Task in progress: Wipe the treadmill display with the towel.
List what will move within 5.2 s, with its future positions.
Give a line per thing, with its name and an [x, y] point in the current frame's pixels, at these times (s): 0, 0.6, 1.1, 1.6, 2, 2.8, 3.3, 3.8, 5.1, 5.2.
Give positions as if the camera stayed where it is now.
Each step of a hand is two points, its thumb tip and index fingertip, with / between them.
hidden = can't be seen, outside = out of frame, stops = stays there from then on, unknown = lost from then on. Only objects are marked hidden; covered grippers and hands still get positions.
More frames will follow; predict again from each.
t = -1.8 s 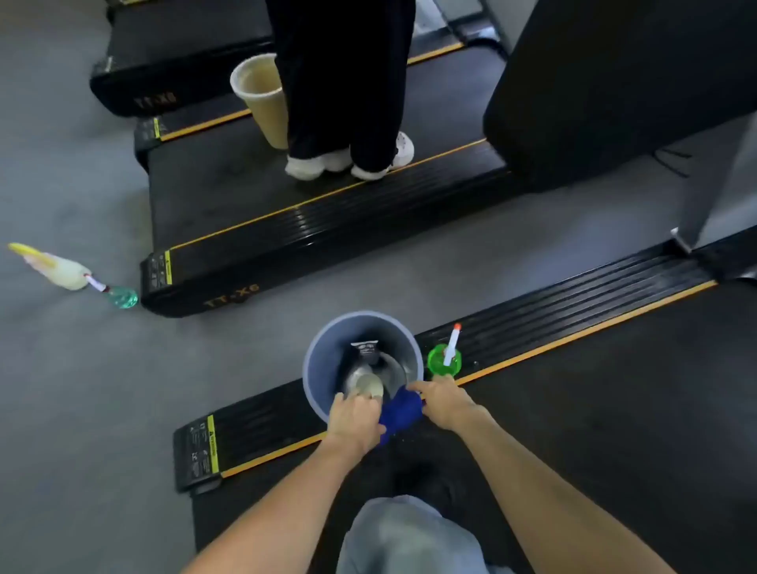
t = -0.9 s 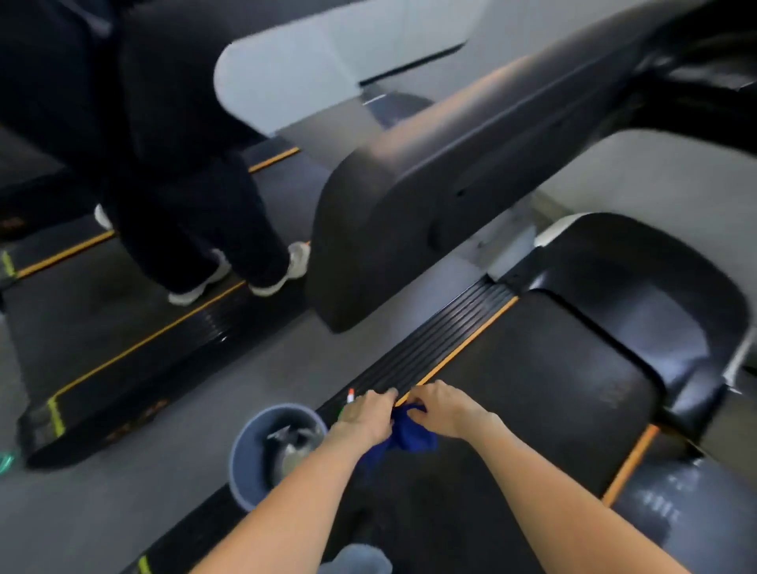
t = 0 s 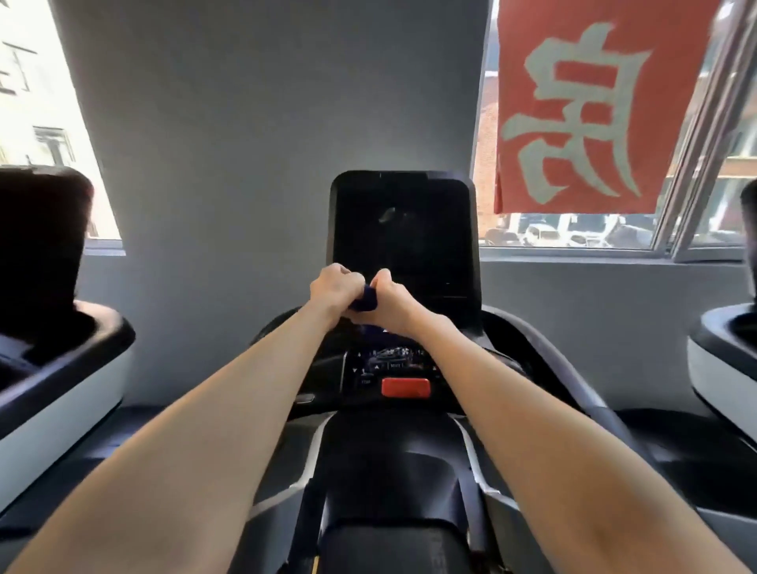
dark blue towel: [363, 303] [383, 207] [372, 160] [362, 172] [350, 171] [331, 183] [351, 171] [351, 177] [409, 171] [403, 172]
left hand: [358, 290]/[357, 286] [383, 200]/[377, 197] [341, 200]/[335, 199] [338, 212]/[331, 213] [338, 212]/[333, 212] [337, 218]/[328, 220] [336, 218]/[328, 217] [332, 216]/[331, 214] stops
right hand: [347, 316]/[369, 291] [386, 206]/[392, 200] [380, 157]/[376, 149] [354, 178]/[361, 167] [349, 174]/[350, 168] [329, 189]/[328, 187] [347, 175]/[350, 170] [350, 182]/[351, 175] [405, 170]/[407, 168] [399, 173]/[400, 169]

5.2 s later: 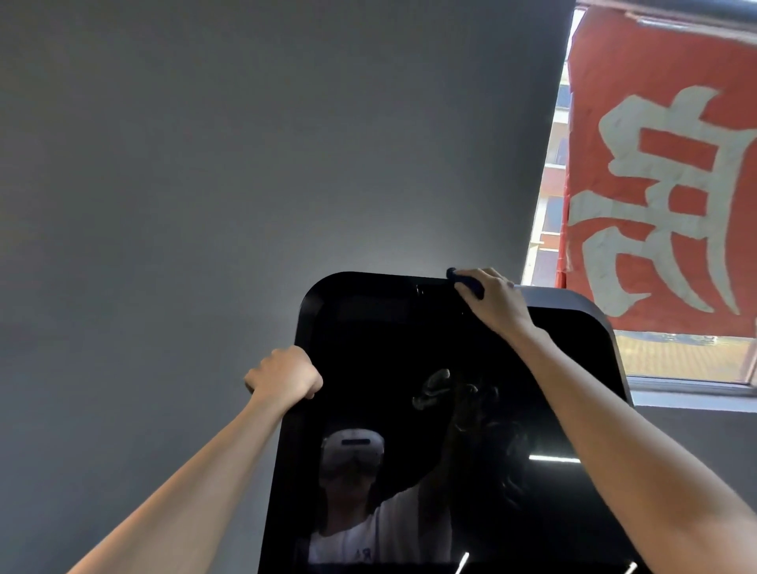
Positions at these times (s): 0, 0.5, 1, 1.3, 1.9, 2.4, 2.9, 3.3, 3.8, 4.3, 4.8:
dark blue towel: [466, 281] [508, 274] [358, 279] [341, 277] [292, 381] [291, 397] [323, 345] [304, 327] [368, 339] [414, 348] [415, 346]
left hand: [300, 390]/[303, 386] [293, 387]/[299, 386] [306, 391]/[289, 383] [314, 396]/[287, 400] [266, 446]/[261, 450] [284, 468]/[266, 469] [297, 450]/[284, 447] [304, 447]/[281, 440] [293, 446]/[283, 447] stops
right hand: [459, 284]/[458, 273] [504, 273]/[514, 276] [352, 284]/[354, 266] [338, 283]/[339, 266] [295, 402]/[280, 383] [289, 412]/[279, 393] [322, 364]/[330, 327] [302, 350]/[296, 316] [368, 360]/[365, 326] [409, 364]/[413, 333] [414, 368]/[415, 335]

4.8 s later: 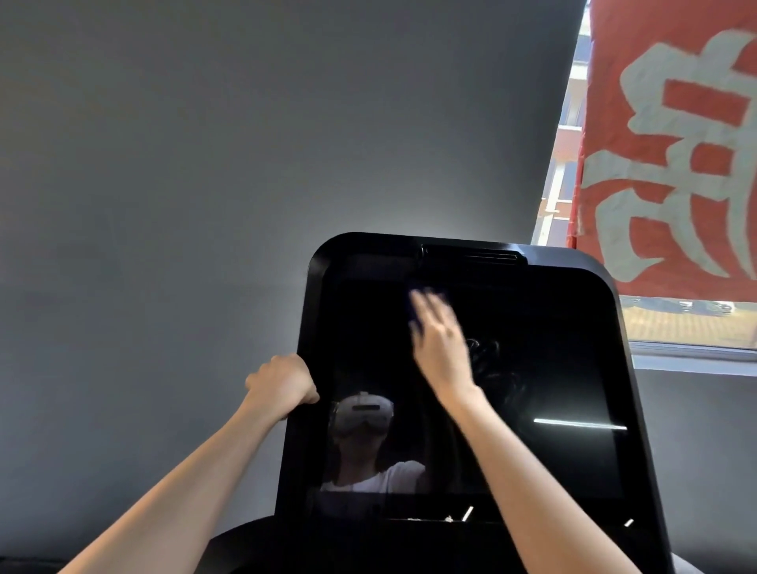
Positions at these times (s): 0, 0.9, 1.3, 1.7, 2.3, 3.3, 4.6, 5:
dark blue towel: [420, 303] [340, 278] [338, 296] [490, 300] [517, 300] [386, 340] [337, 403] [367, 307]
left hand: [309, 390]/[297, 392] [301, 393]/[297, 394] [304, 392]/[300, 393] [309, 394]/[299, 398] [315, 396]/[294, 397] [314, 393]/[300, 397] [288, 432]/[306, 407] [249, 447]/[271, 418]
right hand: [418, 324]/[419, 293] [343, 302]/[342, 259] [348, 318]/[337, 280] [485, 320]/[496, 289] [516, 314]/[528, 287] [384, 366]/[383, 337] [338, 449]/[320, 411] [364, 324]/[363, 289]

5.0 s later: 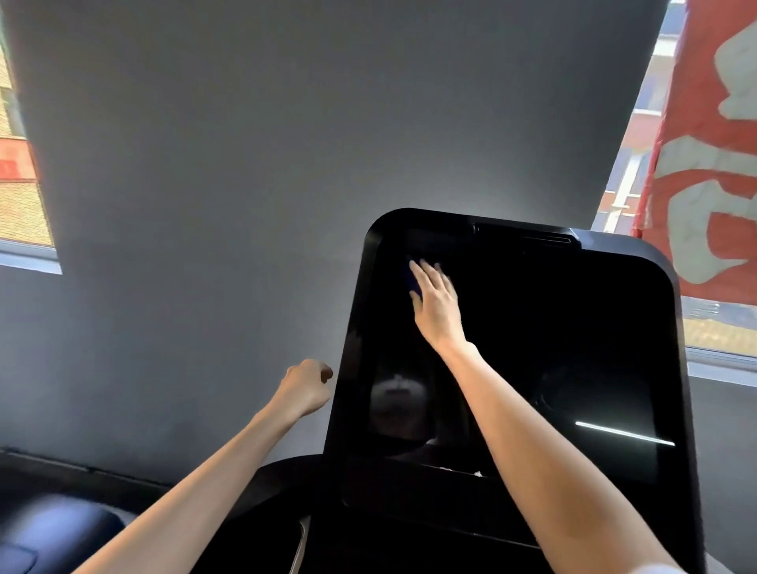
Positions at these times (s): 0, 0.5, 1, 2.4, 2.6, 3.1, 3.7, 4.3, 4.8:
dark blue towel: [418, 278] [377, 369] [326, 420] [353, 373] [375, 304] [369, 270] [357, 313] [483, 482] [515, 494]
left hand: [308, 387]/[326, 368] [311, 376]/[312, 342] [292, 385]/[294, 355] [273, 409]/[288, 376] [276, 414]/[297, 389] [306, 360]/[321, 342] [320, 368]/[326, 355] [348, 442]/[333, 429] [343, 439]/[321, 450]
right hand: [414, 293]/[415, 261] [375, 392]/[364, 359] [327, 451]/[319, 440] [357, 393]/[345, 379] [377, 321]/[373, 296] [368, 294]/[359, 276] [354, 343]/[347, 331] [463, 510]/[481, 472] [492, 522]/[509, 482]

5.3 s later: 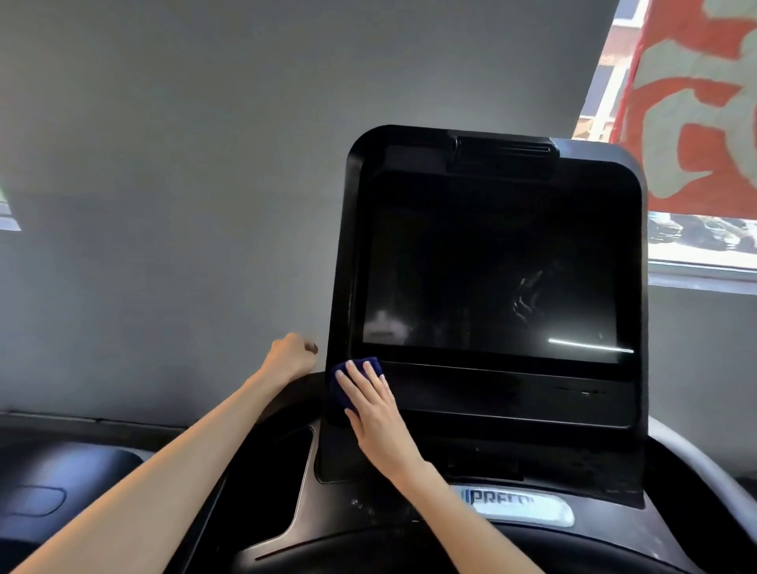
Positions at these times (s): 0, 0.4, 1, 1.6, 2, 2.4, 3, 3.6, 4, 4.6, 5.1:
dark blue towel: [354, 379] [332, 352] [346, 242] [385, 129] [485, 137] [586, 145] [568, 150] [583, 136] [578, 154] [628, 199] [614, 215]
left hand: [301, 356]/[315, 351] [290, 338]/[305, 336] [295, 286]/[312, 278] [350, 232]/[358, 207] [414, 199]/[426, 158] [509, 164]/[523, 125] [509, 172]/[526, 158] [508, 159]/[524, 152] [505, 168]/[519, 161] [636, 215]/[616, 188] [591, 180]/[588, 193]
right hand: [348, 409]/[339, 368] [324, 397]/[312, 383] [344, 264]/[333, 247] [388, 131]/[393, 118] [491, 128]/[485, 123] [590, 145]/[584, 137] [567, 154]/[559, 136] [582, 133]/[575, 132] [594, 130]/[579, 130] [630, 163]/[611, 183] [643, 208]/[629, 203]

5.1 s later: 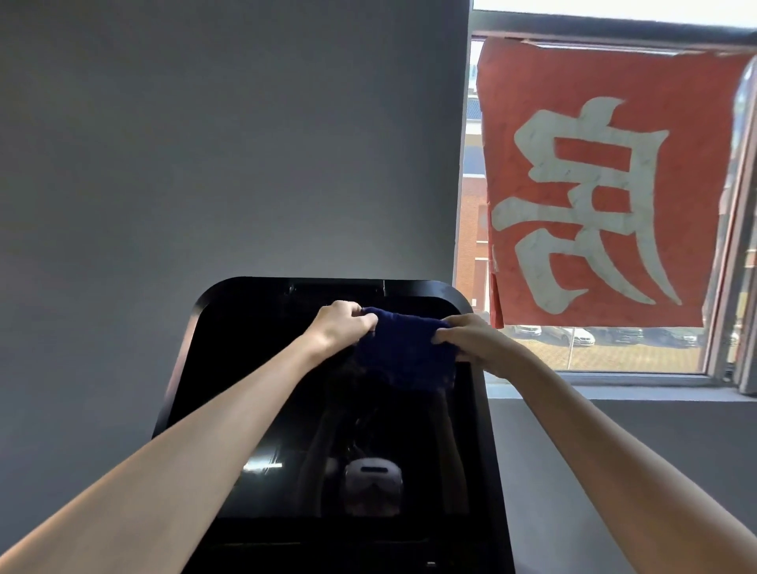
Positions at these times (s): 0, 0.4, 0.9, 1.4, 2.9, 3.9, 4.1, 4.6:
dark blue towel: [406, 349] [415, 315] [413, 303] [418, 306] [403, 303] [428, 317] [401, 316] [452, 335]
left hand: [371, 321]/[374, 332] [367, 320]/[367, 306] [361, 300]/[362, 284] [356, 296]/[361, 281] [351, 295]/[360, 284] [349, 298]/[365, 292] [354, 289]/[357, 283] [354, 336]/[366, 299]
right hand: [433, 341]/[425, 336] [428, 280]/[426, 268] [419, 278]/[421, 252] [429, 271]/[420, 276] [396, 309]/[401, 274] [420, 302]/[427, 271] [388, 307]/[388, 271] [438, 332]/[473, 306]

